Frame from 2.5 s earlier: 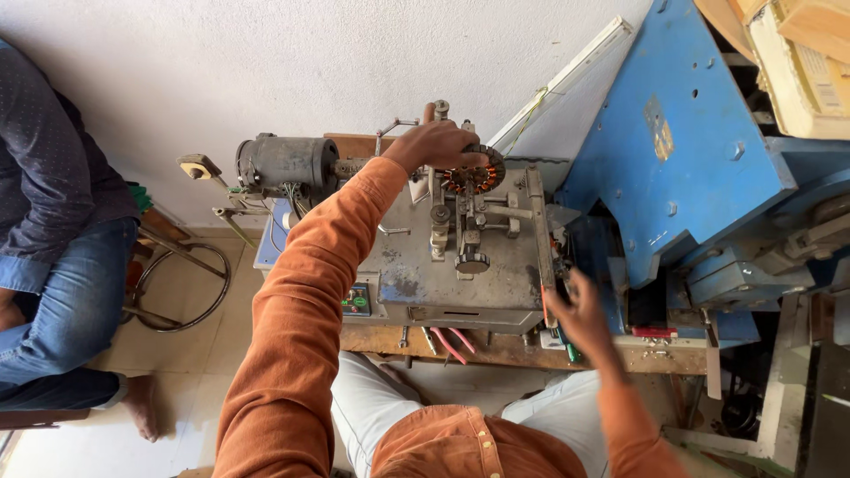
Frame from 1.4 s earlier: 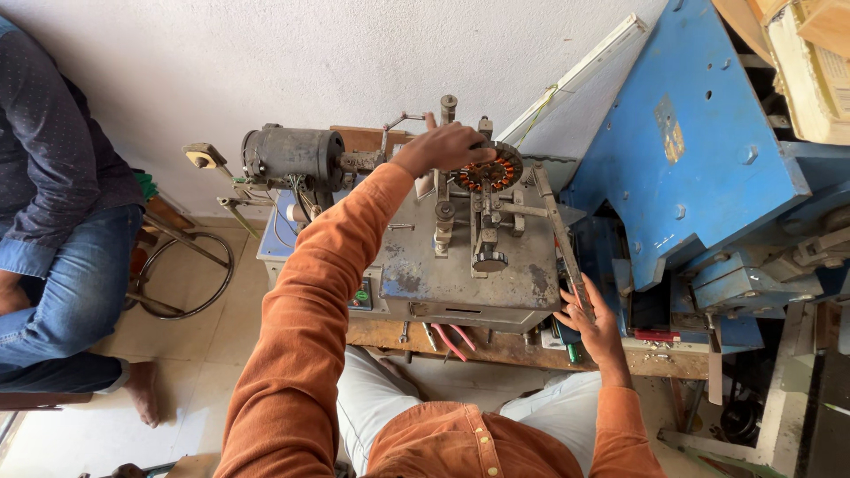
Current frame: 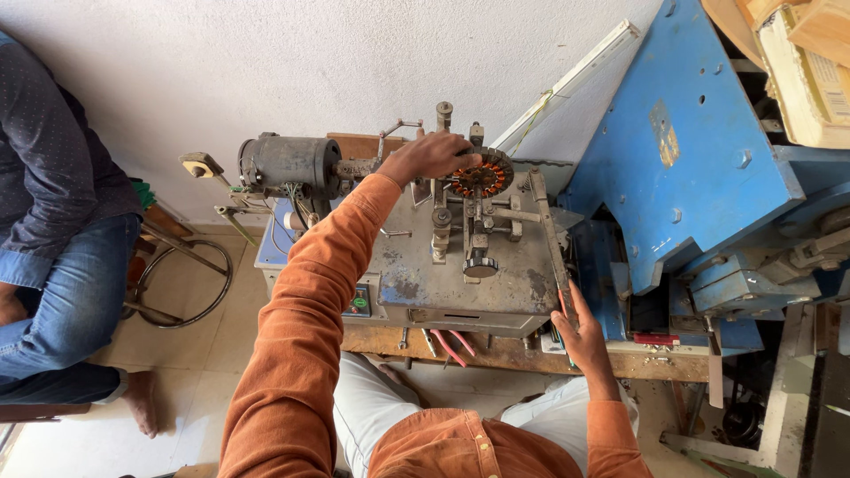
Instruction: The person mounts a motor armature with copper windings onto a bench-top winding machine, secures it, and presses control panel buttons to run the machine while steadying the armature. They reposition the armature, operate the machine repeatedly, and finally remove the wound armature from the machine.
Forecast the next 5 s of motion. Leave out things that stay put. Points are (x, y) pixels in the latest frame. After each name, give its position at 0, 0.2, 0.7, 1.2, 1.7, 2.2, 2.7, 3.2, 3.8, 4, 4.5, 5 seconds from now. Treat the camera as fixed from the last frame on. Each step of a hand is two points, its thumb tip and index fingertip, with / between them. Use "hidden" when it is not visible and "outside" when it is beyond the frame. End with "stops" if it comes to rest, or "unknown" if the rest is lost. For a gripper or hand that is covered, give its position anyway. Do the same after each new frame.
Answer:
left hand: (487, 159)/(464, 168) (487, 156)/(469, 158) (484, 152)/(461, 161) (479, 154)/(462, 157) (487, 146)/(461, 159) (498, 143)/(479, 150) (501, 123)/(480, 119) (426, 285)/(408, 257) (365, 321)/(368, 347) (362, 314)/(372, 340) (354, 298)/(368, 333) (353, 302)/(367, 334)
right hand: (550, 309)/(567, 274) (547, 309)/(565, 275) (544, 309)/(562, 275) (538, 313)/(559, 279) (491, 245)/(550, 193) (440, 175)/(501, 130) (441, 178)/(500, 133) (444, 181)/(497, 145) (448, 183)/(498, 147) (444, 184)/(498, 149) (452, 177)/(500, 146) (439, 183)/(495, 150)

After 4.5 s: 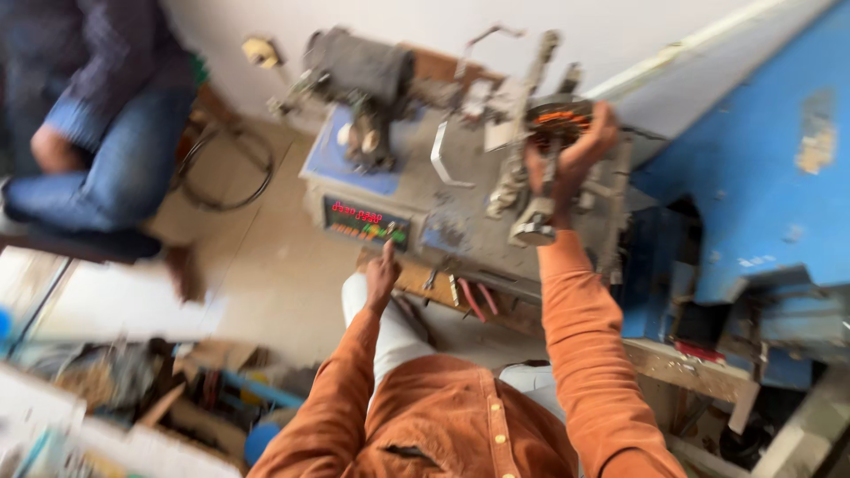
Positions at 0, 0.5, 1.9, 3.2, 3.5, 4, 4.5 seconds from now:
left hand: (392, 231)/(398, 268) (390, 235)/(397, 269) (426, 236)/(420, 219) stops
right hand: (535, 126)/(604, 103) (519, 131)/(599, 107) stops

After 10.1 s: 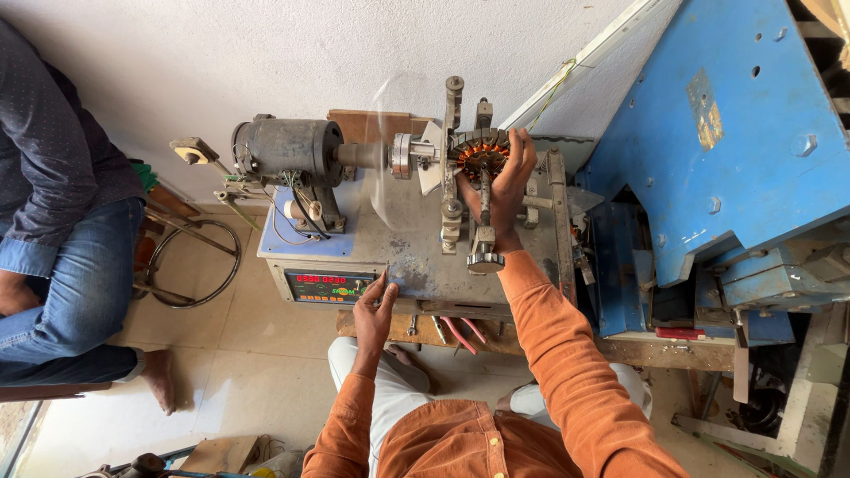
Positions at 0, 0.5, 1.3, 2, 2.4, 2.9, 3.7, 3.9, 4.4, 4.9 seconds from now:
left hand: (395, 285)/(388, 271) (394, 288)/(386, 273) (392, 288)/(384, 274) (392, 289)/(385, 274) (393, 290)/(386, 275) (393, 290)/(386, 275) (392, 290)/(385, 277) (393, 291)/(385, 277) (393, 291)/(385, 277) (390, 252)/(358, 223)

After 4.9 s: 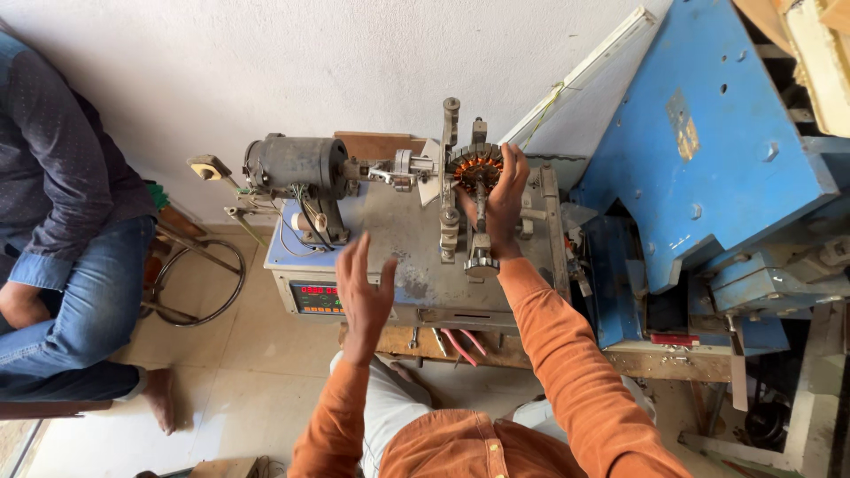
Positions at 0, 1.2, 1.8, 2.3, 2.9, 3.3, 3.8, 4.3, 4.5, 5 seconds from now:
left hand: (395, 259)/(366, 230) (436, 233)/(437, 217) (426, 232)/(430, 238) (432, 225)/(434, 229) (424, 223)/(432, 222) (426, 223)/(431, 219) (430, 215)/(431, 220) (423, 222)/(432, 228) (420, 227)/(432, 222) (427, 262)/(422, 241)
right hand: (454, 182)/(508, 146) (494, 207)/(476, 206) (474, 227)/(454, 214) (467, 222)/(459, 215) (454, 219)/(458, 210) (448, 220)/(452, 211) (453, 213)/(454, 213) (460, 214)/(458, 216) (465, 199)/(462, 199) (479, 200)/(478, 193)

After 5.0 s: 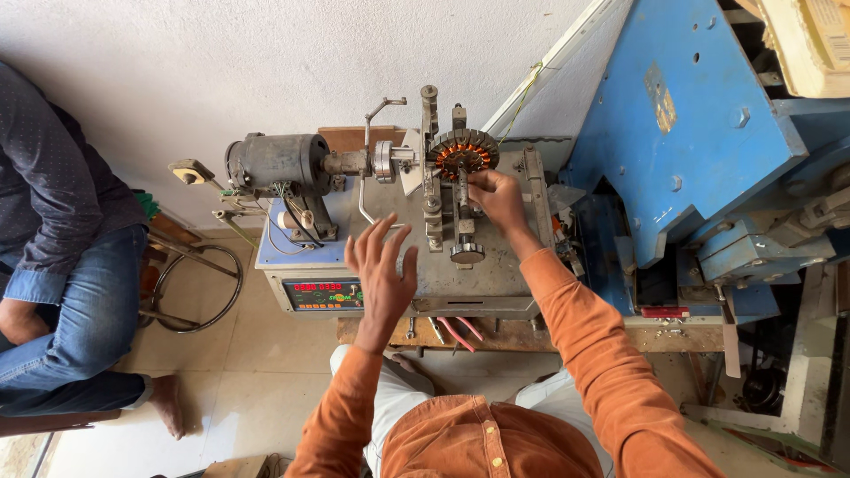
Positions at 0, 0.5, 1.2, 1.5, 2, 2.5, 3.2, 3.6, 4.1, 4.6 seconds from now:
motor armature with copper windings: (464, 153) (464, 153) (469, 155) (473, 155) (474, 157) (485, 150) stops
long metal lever: (542, 222) (542, 222) (542, 222) (542, 222) (542, 222) (542, 222) (542, 222) (564, 216) (574, 201) (580, 199)
left hand: (413, 249)/(407, 229) (448, 194)/(439, 180) (451, 174)/(445, 176) (463, 172)/(458, 177) (491, 197)/(478, 188) (376, 292)/(373, 282) (527, 340)/(533, 307) (531, 316)/(546, 287) (574, 330)/(593, 283) (602, 319)/(623, 272)
right hand: (464, 184)/(462, 177) (470, 172)/(448, 176) (481, 155)/(446, 172) (521, 203)/(504, 202) (534, 380)/(526, 388) (497, 374)/(500, 377) (567, 318)/(585, 297) (545, 316)/(564, 286) (599, 304)/(614, 280) (535, 228)/(537, 210)

